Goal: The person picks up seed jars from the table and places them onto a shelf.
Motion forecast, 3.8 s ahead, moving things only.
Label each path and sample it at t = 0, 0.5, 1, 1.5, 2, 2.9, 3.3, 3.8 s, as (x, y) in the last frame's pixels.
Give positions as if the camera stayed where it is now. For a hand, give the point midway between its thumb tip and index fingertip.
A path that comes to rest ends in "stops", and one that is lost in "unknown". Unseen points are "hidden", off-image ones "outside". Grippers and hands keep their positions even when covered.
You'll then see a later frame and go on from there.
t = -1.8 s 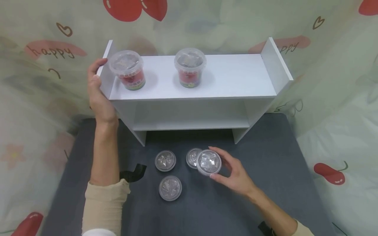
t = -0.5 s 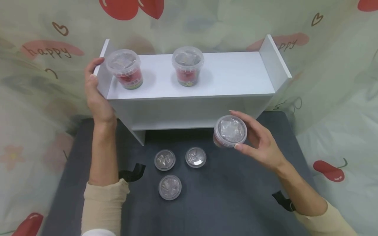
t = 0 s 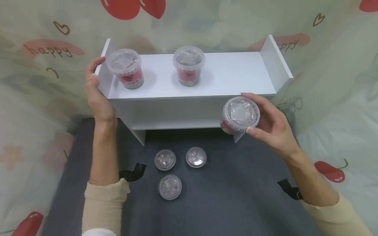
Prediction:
clear lidded seed jar with red and dark label: (239, 115) (244, 98) (244, 88) (246, 78) (245, 70) (242, 66) stops
right hand: (242, 112) (248, 95) (246, 84) (248, 74) (247, 66) (244, 62) stops

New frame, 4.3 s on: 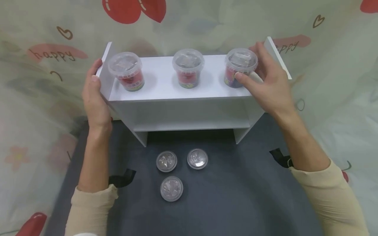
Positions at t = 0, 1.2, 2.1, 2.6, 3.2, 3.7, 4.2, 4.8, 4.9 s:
left hand: (102, 70) (98, 106) (127, 140) (142, 153) (154, 165) (161, 174) (170, 183) (173, 186) (173, 186)
right hand: (245, 61) (271, 63) (277, 63) (275, 63) stops

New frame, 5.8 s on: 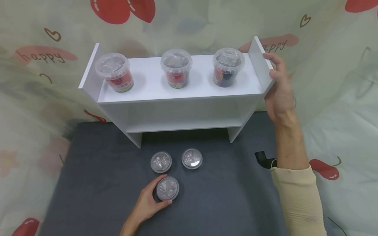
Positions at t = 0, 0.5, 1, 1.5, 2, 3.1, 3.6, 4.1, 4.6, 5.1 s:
clear lidded seed jar: (168, 189) (169, 190) (166, 179) (160, 166) (157, 158) (149, 132) (147, 123) (148, 117) stops
left hand: (170, 185) (171, 185) (167, 175) (162, 164) (158, 156) (149, 131) (147, 121) (147, 114) stops

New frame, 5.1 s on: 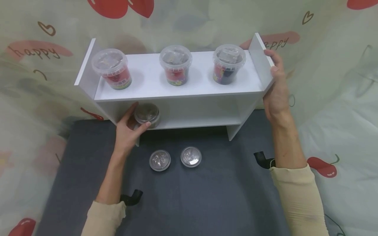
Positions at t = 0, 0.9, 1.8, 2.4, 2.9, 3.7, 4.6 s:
left hand: (145, 114) (140, 120) (140, 144) (150, 158) (153, 159) (159, 159) (161, 158)

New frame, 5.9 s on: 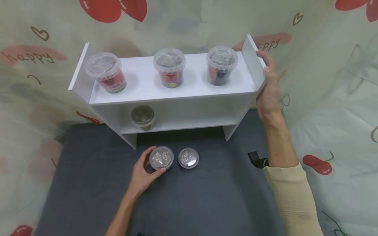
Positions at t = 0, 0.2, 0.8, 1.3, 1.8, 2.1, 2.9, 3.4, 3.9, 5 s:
clear lidded seed jar: (161, 158) (161, 157) (165, 153) (170, 145) (174, 137) (177, 131) (177, 118) (180, 116) stops
left hand: (162, 156) (162, 155) (165, 152) (169, 144) (171, 136) (174, 130) (175, 117) stops

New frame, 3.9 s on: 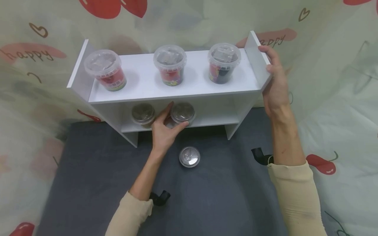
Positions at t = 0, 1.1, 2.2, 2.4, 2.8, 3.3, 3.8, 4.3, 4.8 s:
left hand: (180, 113) (178, 113) (175, 138) (177, 143) (179, 149) (183, 153) (186, 154) (187, 155) (189, 155)

